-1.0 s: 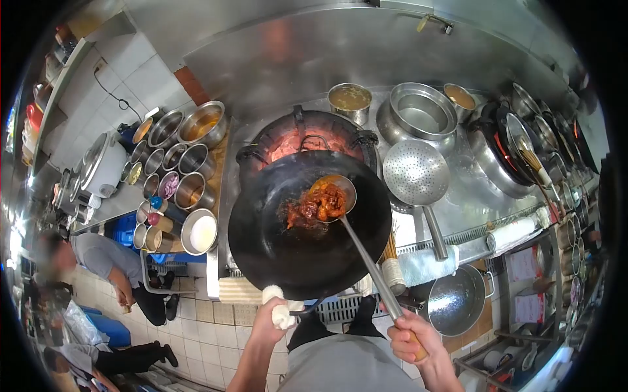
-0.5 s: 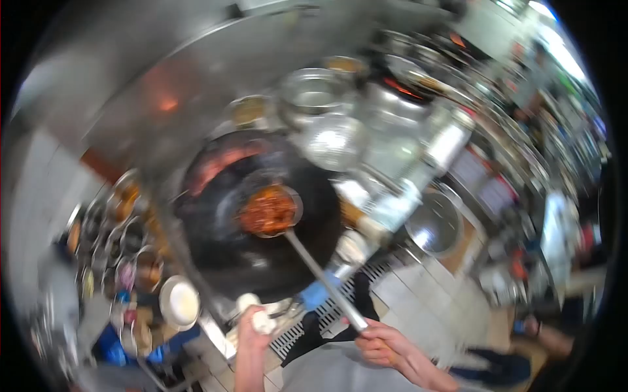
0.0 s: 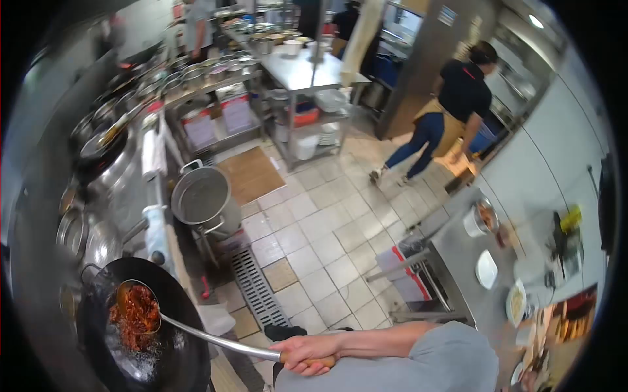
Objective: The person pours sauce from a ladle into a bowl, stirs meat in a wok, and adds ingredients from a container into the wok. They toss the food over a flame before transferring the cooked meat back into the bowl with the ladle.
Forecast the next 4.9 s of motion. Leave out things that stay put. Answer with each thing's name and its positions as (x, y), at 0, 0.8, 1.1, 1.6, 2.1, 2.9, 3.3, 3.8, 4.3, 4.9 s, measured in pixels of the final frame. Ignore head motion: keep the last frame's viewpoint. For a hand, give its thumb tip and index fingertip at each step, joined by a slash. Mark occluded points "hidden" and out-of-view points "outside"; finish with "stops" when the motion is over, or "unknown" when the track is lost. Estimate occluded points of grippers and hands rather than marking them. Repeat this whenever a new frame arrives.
large black wok: (207, 356) (419, 304) (462, 296) (453, 304) (434, 316) (417, 326) (419, 329) (403, 311) (380, 331) (404, 334)
long metal ladle with wooden grip: (256, 370) (468, 340) (506, 330) (514, 314) (504, 310) (506, 309) (504, 312) (481, 317) (407, 346) (464, 343)
rolled white cloth: outside (386, 381) (425, 359) (422, 373) (410, 388) outside outside (377, 362) (364, 383) outside
cooked meat in red sauce: (205, 348) (445, 289) (503, 276) (510, 274) (495, 274) stops

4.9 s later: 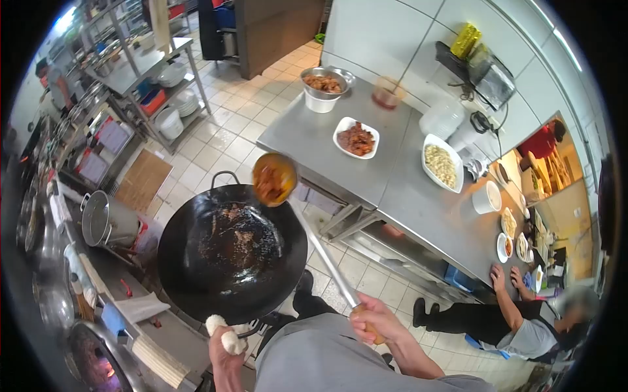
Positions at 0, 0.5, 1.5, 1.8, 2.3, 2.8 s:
large black wok: (233, 254) (234, 253) (224, 262) (210, 265) (214, 272) (201, 280)
long metal ladle with wooden grip: (316, 243) (392, 180) (376, 201) (291, 246) (237, 307) (340, 236)
rolled white cloth: (226, 334) (226, 335) (227, 339) (224, 344) (225, 333) (199, 361)
left hand: (228, 329)/(227, 328) (225, 327)/(222, 325) (229, 334)/(227, 333) (229, 338)/(225, 336) (228, 329)/(225, 326) (198, 356)/(199, 355)
right hand: (354, 319)/(341, 299) (397, 248)/(398, 224) (400, 284)/(391, 258) (338, 310)/(328, 282) (313, 337)/(290, 332) (373, 325)/(364, 297)

